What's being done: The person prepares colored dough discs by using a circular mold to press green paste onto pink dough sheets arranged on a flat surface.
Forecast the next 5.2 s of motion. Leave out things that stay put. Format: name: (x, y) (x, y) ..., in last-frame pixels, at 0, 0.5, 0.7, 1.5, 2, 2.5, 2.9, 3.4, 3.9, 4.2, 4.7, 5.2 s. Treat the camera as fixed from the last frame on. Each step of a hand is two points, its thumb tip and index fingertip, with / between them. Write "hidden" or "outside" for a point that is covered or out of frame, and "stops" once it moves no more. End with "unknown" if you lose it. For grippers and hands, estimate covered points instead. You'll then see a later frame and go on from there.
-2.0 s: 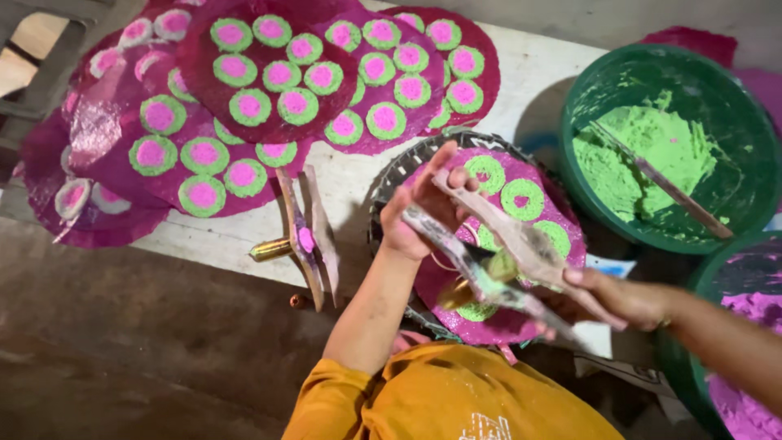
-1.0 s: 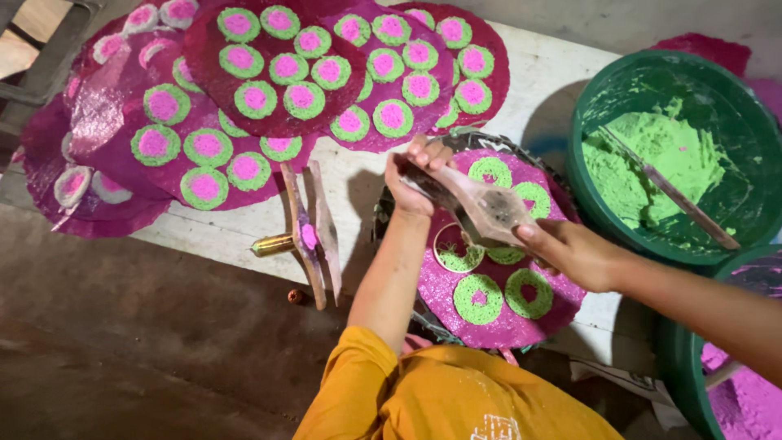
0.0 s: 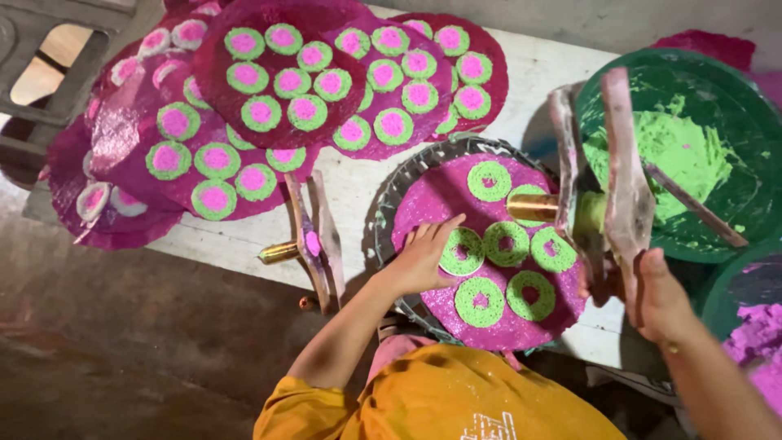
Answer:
wooden dough press with green paste: (599, 208) (624, 224) (630, 225) (598, 224) (488, 199) (458, 181) (453, 167) (492, 175) (585, 185) (608, 201) (613, 209) (614, 208)
white ring mold: (461, 251) (461, 248) (455, 218) (449, 203) (447, 205) (447, 205) (447, 205) (447, 205) (456, 205) stops
left hand: (454, 289)/(459, 216) (457, 280)/(463, 216) (454, 250)/(449, 182) (450, 215)/(443, 171) (376, 122)/(413, 138) (361, 136)/(383, 149) (368, 114)/(385, 131) (409, 128)/(445, 141) (472, 229)/(448, 176) (476, 234)/(486, 204) (480, 224)/(481, 191) (475, 229)/(453, 179)
right hand: (664, 256)/(587, 241) (683, 277)/(598, 252) (690, 284)/(602, 257) (650, 271)/(577, 254) (534, 186)/(530, 237) (490, 177)/(512, 217) (486, 171)/(502, 198) (543, 171)/(553, 209) (636, 224)/(581, 245) (656, 245)/(587, 231) (656, 251)/(591, 238) (655, 253)/(592, 248)

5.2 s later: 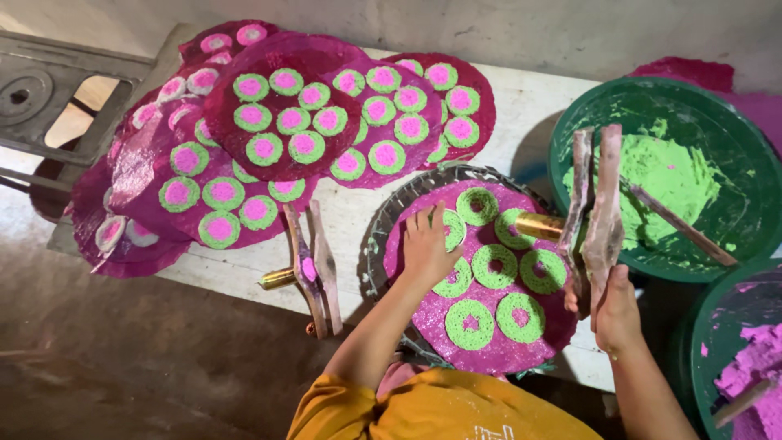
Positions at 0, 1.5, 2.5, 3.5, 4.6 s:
wooden dough press with green paste: (589, 227) (585, 235) (713, 379) (623, 206) (551, 139)
white ring mold: (445, 230) (403, 247) (393, 239) stops
left hand: (460, 251)/(437, 204) (417, 255)/(412, 253) (781, 429)/(762, 407) (604, 238)/(603, 235) (583, 138)/(567, 117)
right hand: (628, 269)/(574, 267) (623, 274)/(570, 271) outside (757, 172)/outside (690, 221)/(674, 217)

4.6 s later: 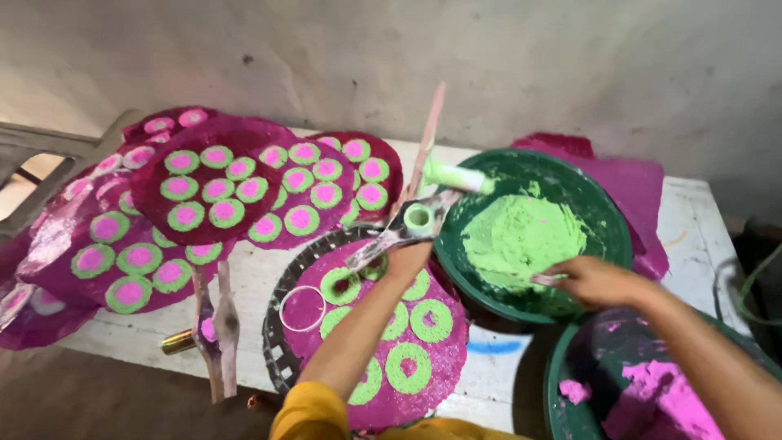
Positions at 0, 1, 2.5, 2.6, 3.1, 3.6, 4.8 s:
wooden dough press with green paste: (419, 214) (280, 288) (216, 283) (188, 265) (201, 250) (261, 256) (223, 320)
wooden-handled spatula with green paste: (544, 280) (321, 262) (323, 325) (344, 312) (315, 278) (353, 278) (510, 258)
left hand: (443, 213)/(431, 196) (293, 312)/(291, 276) (222, 296)/(223, 264) (200, 276)/(204, 260) (215, 260)/(206, 232) (250, 240)/(255, 211) (261, 352)/(283, 323)
right hand: (551, 283)/(543, 280) (310, 289)/(309, 272) (236, 332)/(234, 316) (262, 331)/(252, 305) (282, 323)/(292, 301) (316, 305)/(322, 281) (221, 343)/(162, 308)

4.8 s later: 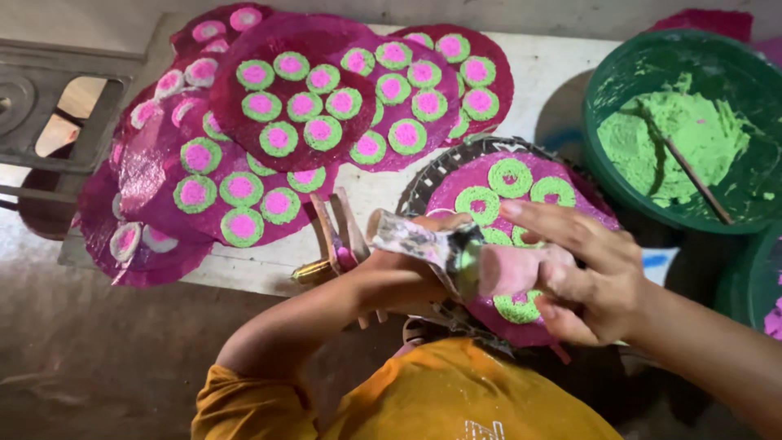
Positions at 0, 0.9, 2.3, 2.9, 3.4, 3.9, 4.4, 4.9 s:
wooden dough press with green paste: (470, 259) (462, 221) (461, 193) (555, 204) (614, 216) (751, 316) (661, 320) (666, 315)
wooden dough press with pink paste: (342, 257) (342, 257) (342, 257) (342, 257) (342, 257) (342, 257) (353, 266) (366, 221)
white ring mold: (440, 220) (440, 220) (440, 220) (442, 236) (443, 229) (278, 274) (331, 214) (331, 214)
left hand: (474, 286)/(486, 255) (360, 176)/(379, 170) (378, 153)/(400, 152) (450, 269)/(436, 207) (450, 263)/(437, 206) (299, 281)/(246, 249) (364, 228)/(320, 194) (354, 164)/(333, 144)
right hand: (538, 289)/(545, 259) (515, 204)/(514, 239) (508, 196)/(533, 224) (612, 247)/(555, 239) (666, 268)/(589, 242) (716, 370)/(703, 370) (639, 354)/(684, 370) (654, 297)/(703, 295)

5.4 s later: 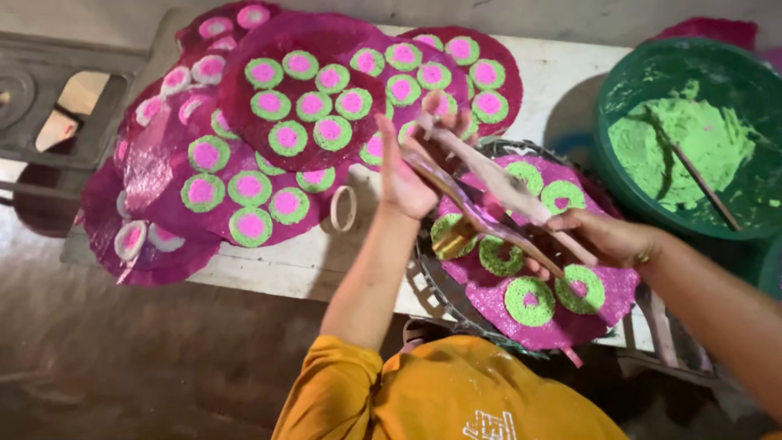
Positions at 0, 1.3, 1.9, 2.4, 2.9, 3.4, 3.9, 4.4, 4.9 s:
wooden dough press with pink paste: (489, 205) (523, 321) (615, 236) (691, 231) (746, 219) (733, 229) outside (750, 203) (608, 260)
wooden-handled spatula with pink paste: outside outside outside (769, 297) outside outside outside outside (765, 308)
left hand: (374, 123)/(428, 112) (465, 253)/(475, 235) (597, 280)/(607, 272) (700, 270)/(705, 263) (752, 260)/(750, 251) (750, 265)/(743, 260) outside outside (628, 280)/(627, 258)
right hand: (553, 219)/(521, 248) (637, 397)/(627, 375) outside (772, 335)/(771, 328) outside outside (765, 298)/(762, 299) outside (697, 318)/(688, 297)

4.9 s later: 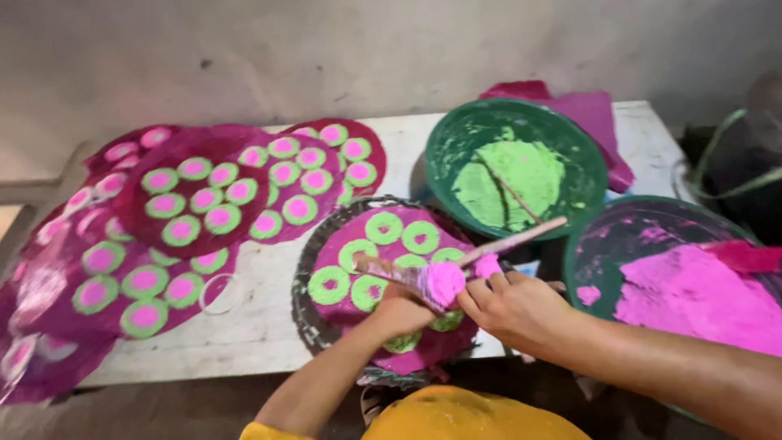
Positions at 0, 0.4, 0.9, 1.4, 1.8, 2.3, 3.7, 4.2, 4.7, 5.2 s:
wooden dough press with pink paste: (446, 279) (401, 253) (380, 255) (344, 254) (346, 240) (323, 201) (426, 305) (398, 263) (438, 285) (417, 288)
wooden-handled spatula with pink paste: (519, 284) (491, 272) (450, 257) (404, 239) (396, 247) (399, 263) (630, 303) hidden hidden hidden
left hand: (455, 290)/(458, 273) (403, 273)/(400, 265) (390, 260)/(383, 247) (371, 251)/(351, 203) (356, 245)/(353, 249) (332, 213)/(304, 179) (443, 337)/(442, 309) (398, 273)/(408, 272) (334, 242)/(360, 221) (327, 246)/(342, 237)
right hand: (485, 305)/(476, 290) (463, 273)/(442, 250) (437, 274)/(424, 256) (468, 255)/(438, 241) (446, 260)/(416, 240) (419, 275)/(409, 247) (485, 308)/(473, 260) (470, 261)/(424, 248) (515, 283)/(500, 323) (475, 295)/(466, 319)

